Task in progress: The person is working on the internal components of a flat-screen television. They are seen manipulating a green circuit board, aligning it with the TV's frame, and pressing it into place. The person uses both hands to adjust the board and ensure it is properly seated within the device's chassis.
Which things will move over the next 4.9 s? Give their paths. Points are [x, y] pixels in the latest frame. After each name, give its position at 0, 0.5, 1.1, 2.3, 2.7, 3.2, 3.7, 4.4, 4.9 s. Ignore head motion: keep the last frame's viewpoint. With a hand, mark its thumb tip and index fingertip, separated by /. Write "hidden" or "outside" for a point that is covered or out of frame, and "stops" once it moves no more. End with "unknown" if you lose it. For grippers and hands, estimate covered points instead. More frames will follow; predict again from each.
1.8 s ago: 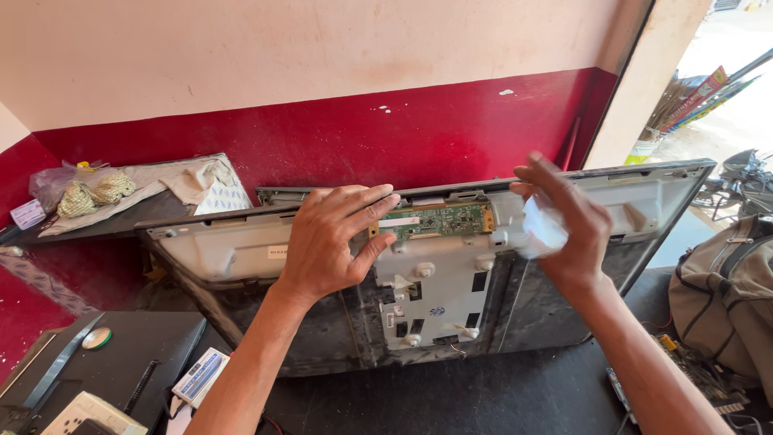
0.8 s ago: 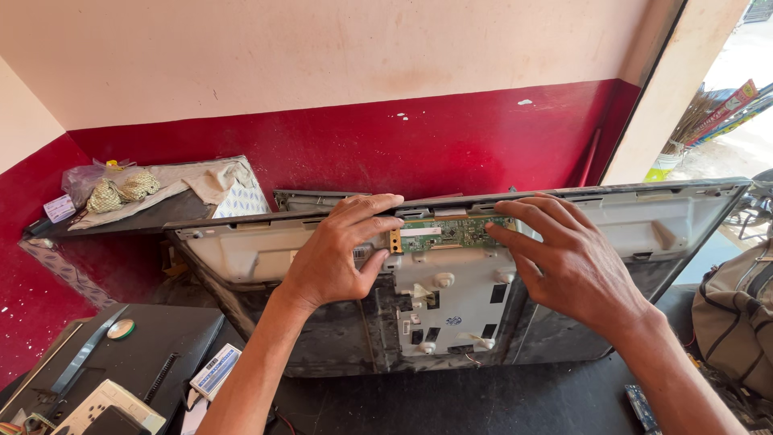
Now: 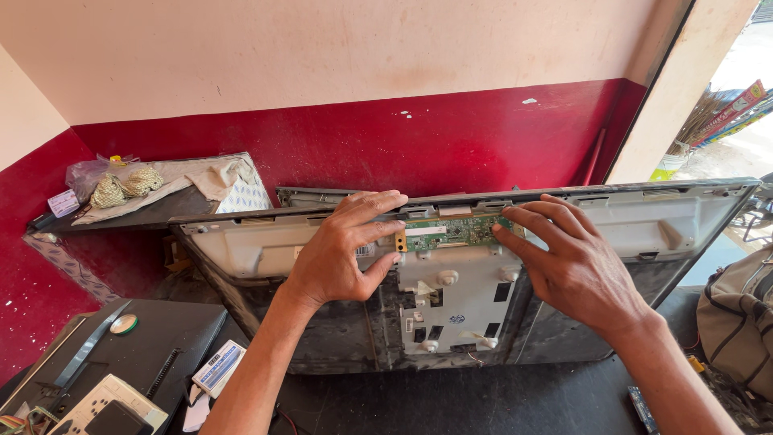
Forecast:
green circuit board: [454, 232] [455, 229] [458, 228] [452, 229] [455, 229] [460, 224] [461, 222] [470, 224] [469, 223]
flat-screen television panel: [457, 280] [456, 279] [458, 276] [453, 278] [453, 278] [454, 270] [454, 258] stops
clear plastic film strip: hidden hidden hidden [544, 236] [455, 229] [610, 276] [511, 292] [505, 302] [504, 305]
left hand: [394, 259]/[405, 230] [396, 252]/[405, 234] [396, 256]/[405, 239] [405, 258]/[404, 244] [404, 266]/[415, 230] [438, 251]/[432, 190] [454, 244]/[442, 184] [487, 244]/[473, 184] [488, 245]/[472, 185]
right hand: [526, 257]/[496, 229] [503, 249]/[499, 226] [523, 246]/[516, 228] [541, 289]/[575, 212] [505, 245]/[519, 199] [569, 225]/[552, 215] [512, 253]/[513, 232] [506, 255]/[501, 243] [506, 255]/[502, 244]

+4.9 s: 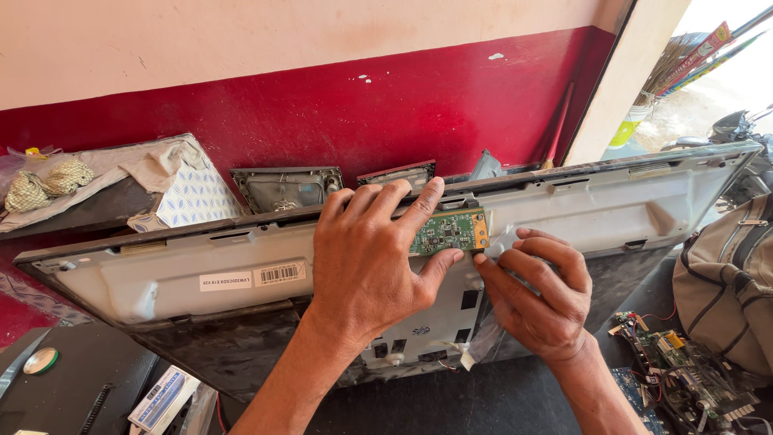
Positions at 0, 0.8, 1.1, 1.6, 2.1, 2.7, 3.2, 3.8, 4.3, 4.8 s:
green circuit board: [435, 232] [420, 232] [404, 232] [405, 239] [403, 239] [406, 239] [407, 238] [409, 239] [404, 238] [401, 237]
flat-screen television panel: [417, 282] [411, 287] [405, 290] [400, 301] [397, 302] [396, 301] [398, 301] [402, 300] [400, 299] [396, 294]
clear plastic film strip: [484, 336] [497, 324] [469, 225] [437, 233] [436, 233] [439, 234] [440, 230] [441, 229] [431, 275] [474, 289]
left hand: [460, 261]/[435, 183] [425, 291]/[416, 155] [353, 269]/[347, 196] [348, 258]/[344, 194] [347, 256]/[348, 200] [347, 253]/[341, 217] [344, 248]/[344, 221] [321, 258]/[337, 224] [338, 262]/[336, 218] [356, 279]/[346, 223]
right hand: [484, 267]/[478, 258] [476, 262]/[493, 230] [423, 298]/[430, 271] [352, 289]/[344, 277] [352, 287]/[342, 278] [363, 284]/[347, 271] [357, 275]/[352, 276] [363, 281]/[354, 277] [394, 267]/[394, 252] [499, 271]/[526, 222]

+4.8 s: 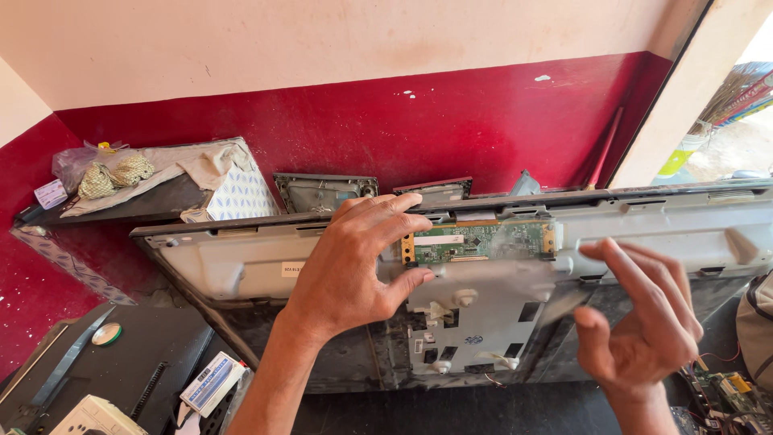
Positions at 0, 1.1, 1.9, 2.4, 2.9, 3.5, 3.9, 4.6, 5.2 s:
green circuit board: [478, 242] [459, 248] [459, 239] [465, 252] stops
flat-screen television panel: [471, 295] [464, 297] [444, 301] [443, 314] [448, 316] [446, 314] stops
clear plastic film strip: [550, 296] hidden [530, 249] [529, 258] stops
left hand: [431, 278]/[426, 225] [415, 240]/[416, 227] [405, 263]/[412, 231] [399, 257]/[413, 225] [400, 257]/[415, 229] [398, 258]/[416, 227] [399, 257]/[415, 230] stops
right hand: [576, 280]/[609, 234] [490, 261]/[468, 238] [429, 253]/[430, 244] [417, 255]/[425, 250] stops

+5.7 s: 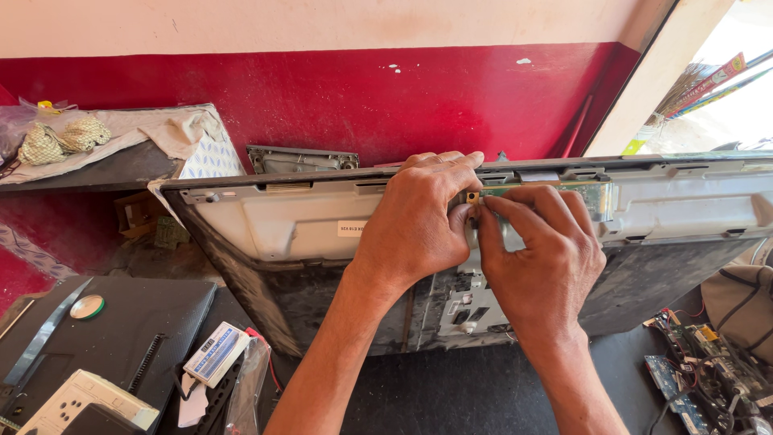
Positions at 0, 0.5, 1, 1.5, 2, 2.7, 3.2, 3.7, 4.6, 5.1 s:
right hand: [488, 211]/[492, 197] [479, 209]/[490, 202] [494, 207]/[493, 193] [478, 211]/[489, 207] [481, 201]/[498, 194] [477, 209]/[489, 205] [473, 205]/[496, 195] [485, 203]/[492, 190] [482, 207]/[482, 193] [472, 208]/[491, 204]

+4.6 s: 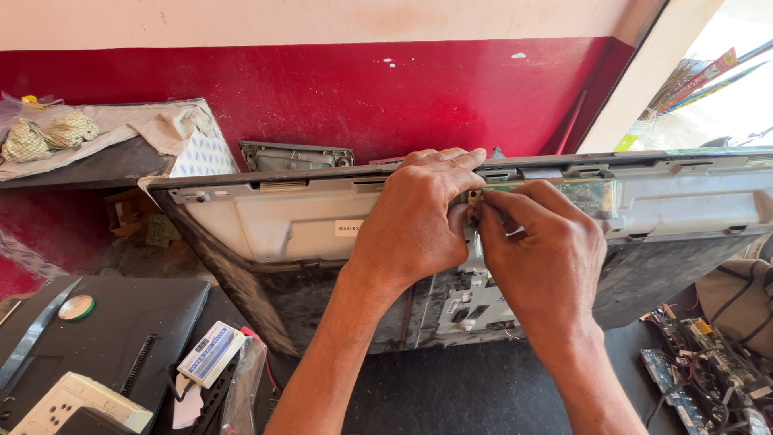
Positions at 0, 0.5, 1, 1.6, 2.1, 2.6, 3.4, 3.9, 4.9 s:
left hand: [458, 210]/[481, 184] [458, 209]/[481, 184] [459, 212]/[480, 184] [460, 209]/[487, 180] [472, 193]/[489, 163] [469, 194]/[485, 171] stops
right hand: [486, 204]/[486, 190] [475, 205]/[495, 201] [499, 200]/[500, 192] [479, 204]/[492, 197] [478, 200]/[499, 194] [497, 199]/[496, 183] [499, 196]/[499, 195] [486, 205]/[488, 193] [504, 198]/[507, 189]

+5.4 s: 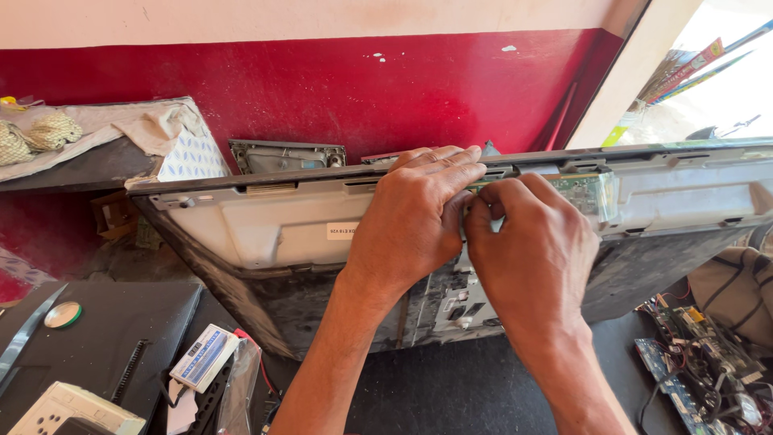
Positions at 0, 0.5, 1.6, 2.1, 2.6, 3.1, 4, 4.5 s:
left hand: [460, 197]/[481, 161] [465, 189]/[483, 155] [460, 195]/[480, 162] [462, 195]/[480, 159] [458, 195]/[478, 175] stops
right hand: [476, 200]/[484, 199] [475, 195]/[493, 196] [482, 202]/[488, 185] [471, 202]/[489, 202] [478, 195]/[495, 199] [519, 200]/[522, 194] [479, 195]/[494, 197] [495, 194]/[503, 199]

